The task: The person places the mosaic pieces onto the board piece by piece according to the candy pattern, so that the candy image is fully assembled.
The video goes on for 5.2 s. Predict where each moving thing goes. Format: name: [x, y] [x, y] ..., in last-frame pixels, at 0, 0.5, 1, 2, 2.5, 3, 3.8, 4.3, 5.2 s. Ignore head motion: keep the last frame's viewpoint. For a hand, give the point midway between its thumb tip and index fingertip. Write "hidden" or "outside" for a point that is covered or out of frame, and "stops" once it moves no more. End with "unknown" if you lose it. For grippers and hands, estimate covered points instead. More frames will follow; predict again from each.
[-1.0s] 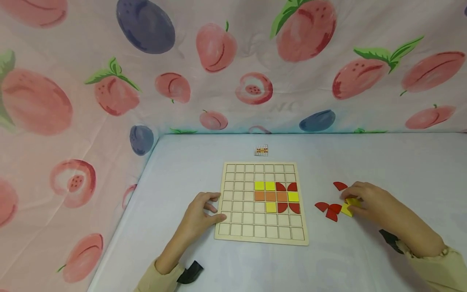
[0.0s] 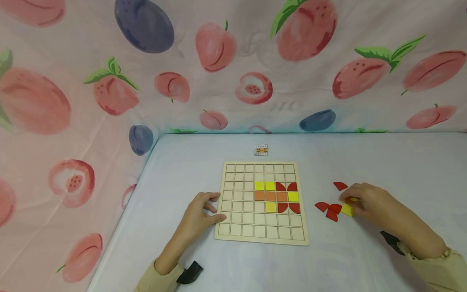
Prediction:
yellow square tile: [355, 200] [362, 199] [355, 201] [307, 196] [290, 196] [276, 197] [263, 205] stops
right hand: [346, 205] [349, 203] [351, 205] [306, 198] [288, 196] [274, 199] [260, 203] [258, 205] [270, 202]

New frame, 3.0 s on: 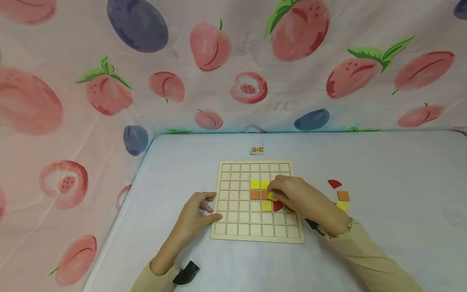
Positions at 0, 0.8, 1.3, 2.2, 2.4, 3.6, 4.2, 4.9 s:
yellow square tile: [272, 196] [258, 204] stops
right hand: [270, 197] [256, 202] [254, 204] [266, 201] [276, 200] [326, 194] [341, 200] [340, 201]

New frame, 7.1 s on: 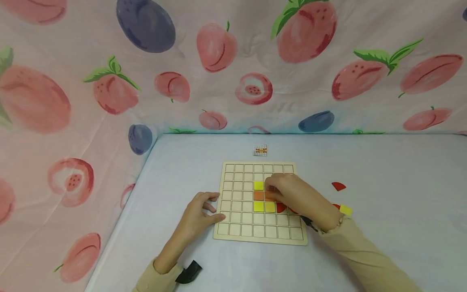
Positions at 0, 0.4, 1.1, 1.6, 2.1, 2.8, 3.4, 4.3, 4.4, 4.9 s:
orange square tile: [270, 195] [262, 194] [253, 194] [246, 194] stops
right hand: [268, 196] [261, 196] [251, 195] [244, 196] [246, 197] [247, 197] [259, 197] [292, 204] [294, 204] [308, 207]

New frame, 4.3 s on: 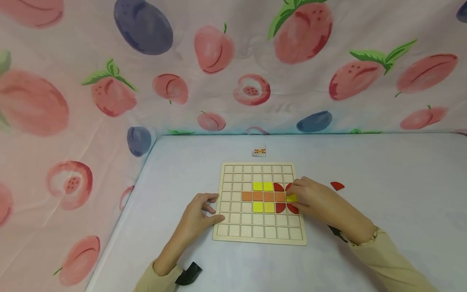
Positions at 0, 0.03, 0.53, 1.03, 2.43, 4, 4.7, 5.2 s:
red quarter-circle tile: hidden hidden [319, 206] [319, 206] [302, 197] [252, 188] [247, 188] [247, 187]
right hand: [291, 203] [293, 204] [307, 207] [315, 210] [299, 202] [252, 189] [247, 189] [247, 188]

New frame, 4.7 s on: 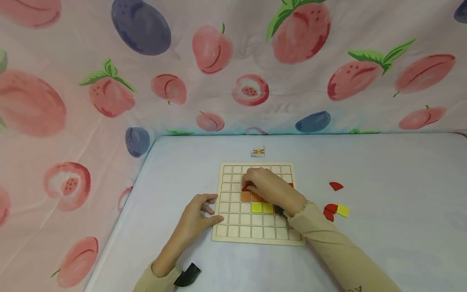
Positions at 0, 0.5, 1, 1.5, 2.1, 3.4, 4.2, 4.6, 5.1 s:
right hand: [245, 189] [246, 188] [244, 188] [244, 188] [254, 185] [297, 186] [318, 187] [326, 187] [332, 189]

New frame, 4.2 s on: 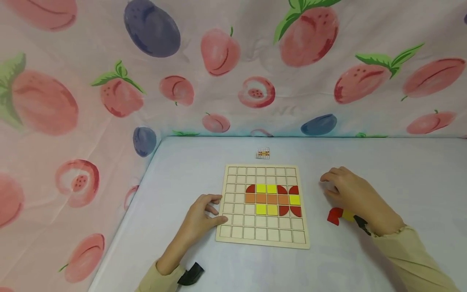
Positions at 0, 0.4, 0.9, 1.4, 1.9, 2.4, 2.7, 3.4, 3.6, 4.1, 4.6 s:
red quarter-circle tile: hidden [340, 189] [341, 188] [342, 183] [334, 185] [315, 181] [306, 181] [286, 184] [281, 186] [271, 190] [262, 196]
right hand: [323, 190] [332, 190] [337, 192] [339, 188] [329, 189] [312, 183] [304, 183] [285, 187] [281, 188] [270, 191] [260, 195]

